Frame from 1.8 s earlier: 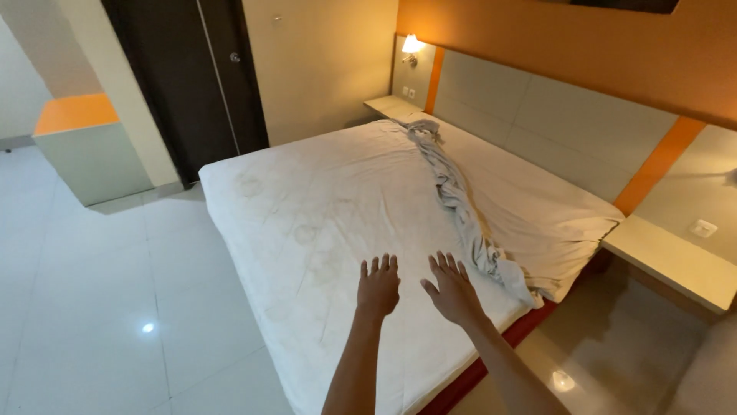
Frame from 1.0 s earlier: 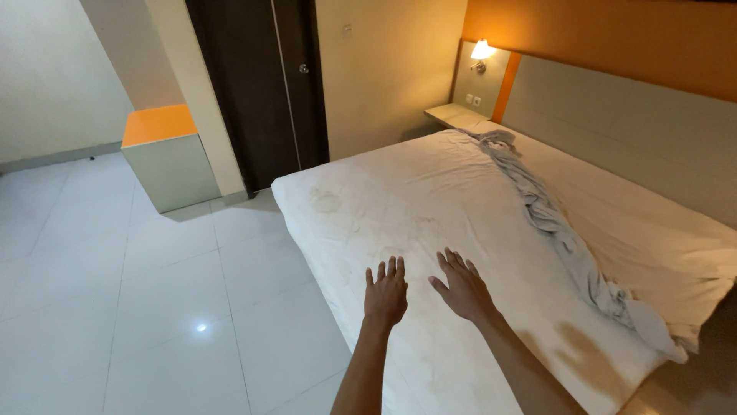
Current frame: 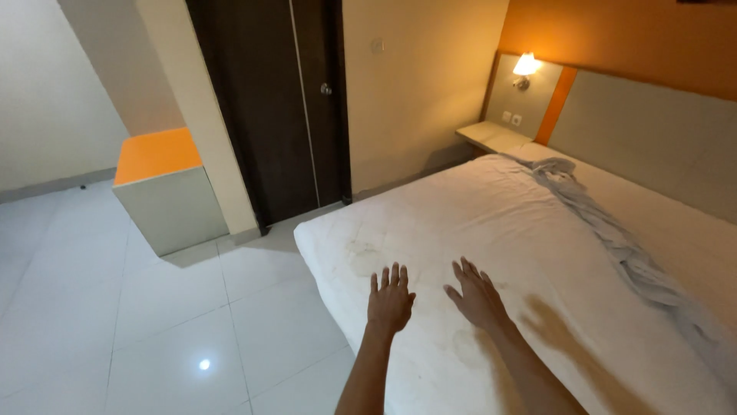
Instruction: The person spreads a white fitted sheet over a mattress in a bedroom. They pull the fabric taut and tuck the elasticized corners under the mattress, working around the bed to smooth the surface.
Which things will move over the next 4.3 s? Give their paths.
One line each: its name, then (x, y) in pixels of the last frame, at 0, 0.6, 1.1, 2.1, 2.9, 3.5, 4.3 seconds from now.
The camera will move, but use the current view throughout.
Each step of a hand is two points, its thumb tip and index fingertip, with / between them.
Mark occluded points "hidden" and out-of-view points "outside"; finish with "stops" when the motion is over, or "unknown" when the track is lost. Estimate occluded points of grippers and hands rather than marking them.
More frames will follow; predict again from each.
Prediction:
left hand: (413, 297)/(403, 268) (384, 244)/(379, 225) (358, 208)/(355, 196) (332, 181)/(336, 171) (343, 175)/(351, 164) (385, 176)/(396, 166) (439, 173)/(453, 164)
right hand: (447, 289)/(457, 264) (406, 243)/(417, 225) (377, 209)/(388, 195) (355, 187)/(370, 178) (356, 175)/(372, 172) (392, 176)/(410, 173) (444, 176)/(462, 176)

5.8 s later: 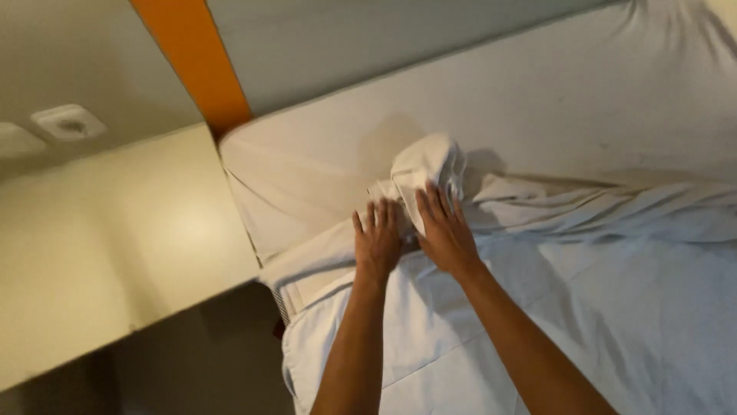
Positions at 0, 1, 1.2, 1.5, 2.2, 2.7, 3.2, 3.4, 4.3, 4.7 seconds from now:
white fitted sheet: (484, 150) (494, 179) (500, 185) (485, 215) (484, 232) (479, 236) (490, 272) (467, 280) (504, 292) (489, 288)
left hand: (402, 231)/(393, 197) (389, 268)/(401, 238) (391, 290)/(405, 262) (407, 330)/(412, 301) (449, 319)/(441, 275) (436, 348)/(459, 312) outside/(479, 408) outside/(479, 410) outside/(475, 402) outside
right hand: (417, 237)/(422, 188) (440, 259)/(425, 233) (445, 289)/(431, 263) (438, 334)/(438, 316) (469, 319)/(465, 284) (488, 352)/(482, 315) outside/(505, 411) outside/(498, 409) outside/(490, 414) outside

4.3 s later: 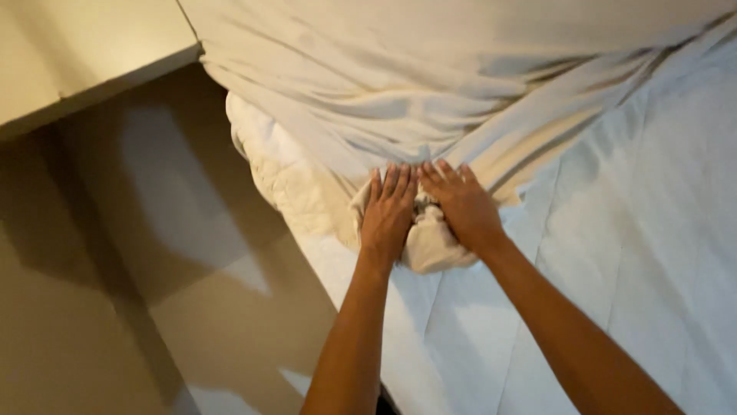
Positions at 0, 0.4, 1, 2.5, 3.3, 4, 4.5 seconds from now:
white fitted sheet: (426, 75) (411, 67) (426, 80) (440, 92) (428, 99) (451, 59) (438, 80)
left hand: (406, 205)/(408, 169) (423, 196)/(430, 169) (434, 233)/(430, 206) (409, 224)/(415, 194) (391, 228)/(406, 194) (444, 103)/(439, 63) (418, 179)/(421, 131)
right hand: (440, 199)/(419, 170) (457, 189)/(439, 164) (454, 234)/(439, 201) (444, 224)/(423, 192) (454, 232)/(429, 195) (446, 96)/(463, 50) (427, 190)/(437, 132)

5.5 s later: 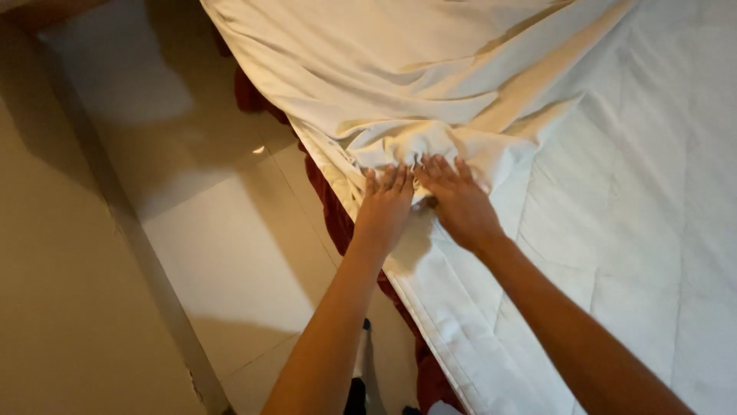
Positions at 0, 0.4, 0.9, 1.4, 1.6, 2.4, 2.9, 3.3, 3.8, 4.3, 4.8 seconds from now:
white fitted sheet: (403, 69) (418, 79) (429, 84) (443, 68) (452, 83) (430, 77) (427, 87) (419, 104) (418, 87) (422, 106) (425, 100)
left hand: (404, 199)/(409, 169) (397, 225)/(405, 196) (389, 223)/(400, 190) (434, 149)/(439, 94) (434, 190)/(437, 115) (400, 169)/(415, 139) (404, 243)/(415, 207) (400, 284)/(408, 245) (419, 299)/(405, 266) (416, 284)/(415, 253) (407, 284)/(406, 255)
right hand: (435, 199)/(420, 167) (434, 227)/(417, 195) (442, 234)/(426, 197) (457, 121)/(454, 82) (444, 153)/(447, 112) (449, 164)/(426, 136) (444, 233)/(424, 210) (434, 281)/(417, 253) (432, 305)/(428, 262) (442, 300)/(429, 256) (450, 289)/(420, 259)

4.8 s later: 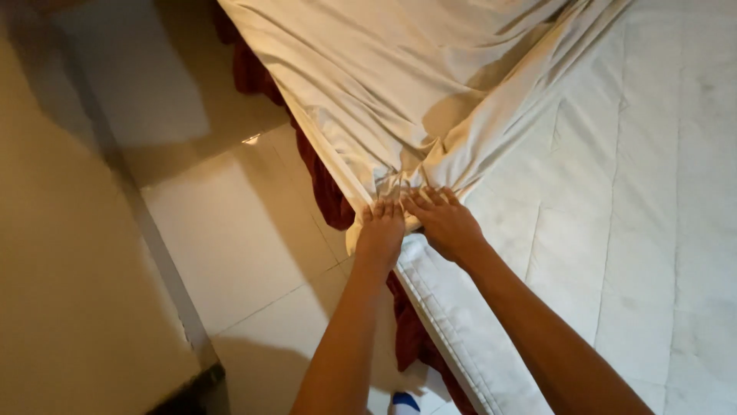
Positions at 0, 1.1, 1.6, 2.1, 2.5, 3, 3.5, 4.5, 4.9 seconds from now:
white fitted sheet: (415, 75) (427, 1) outside stops
left hand: (396, 225)/(396, 201) (354, 259)/(341, 227) (360, 205)/(339, 165) (403, 125)/(378, 67) (455, 154)/(428, 88) (530, 239)/(507, 182) (682, 310)/(653, 251) outside outside
right hand: (431, 221)/(407, 197) (374, 261)/(379, 223) (396, 209)/(402, 155) (446, 117)/(464, 50) (505, 139)/(514, 66) (616, 206)/(616, 124) outside outside outside

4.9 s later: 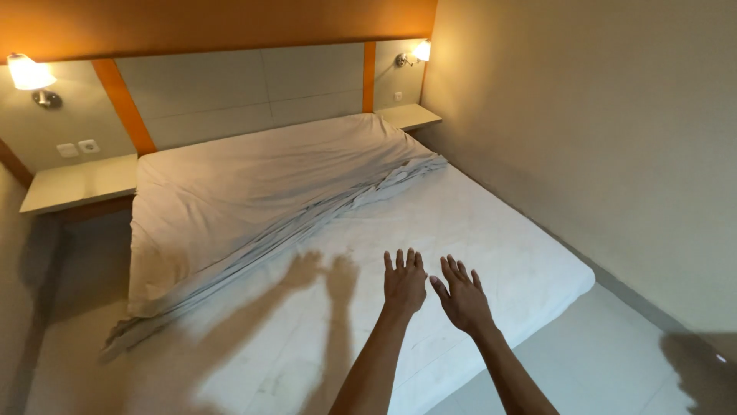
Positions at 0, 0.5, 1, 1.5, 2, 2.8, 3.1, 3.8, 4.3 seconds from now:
left hand: (420, 276)/(416, 253) (478, 263)/(470, 243) (517, 257)/(504, 238) (516, 215)/(511, 193) (545, 170)/(535, 156) (545, 158)/(534, 148) (544, 156)/(535, 146) (510, 157)/(498, 151) (492, 168)/(479, 160)
right hand: (433, 279)/(445, 258) (496, 259)/(498, 238) (556, 245)/(553, 222) (568, 205)/(564, 186) (579, 157)/(575, 143) (564, 147)/(556, 133) (560, 148)/(553, 134) (520, 144)/(510, 136) (504, 149)/(493, 142)

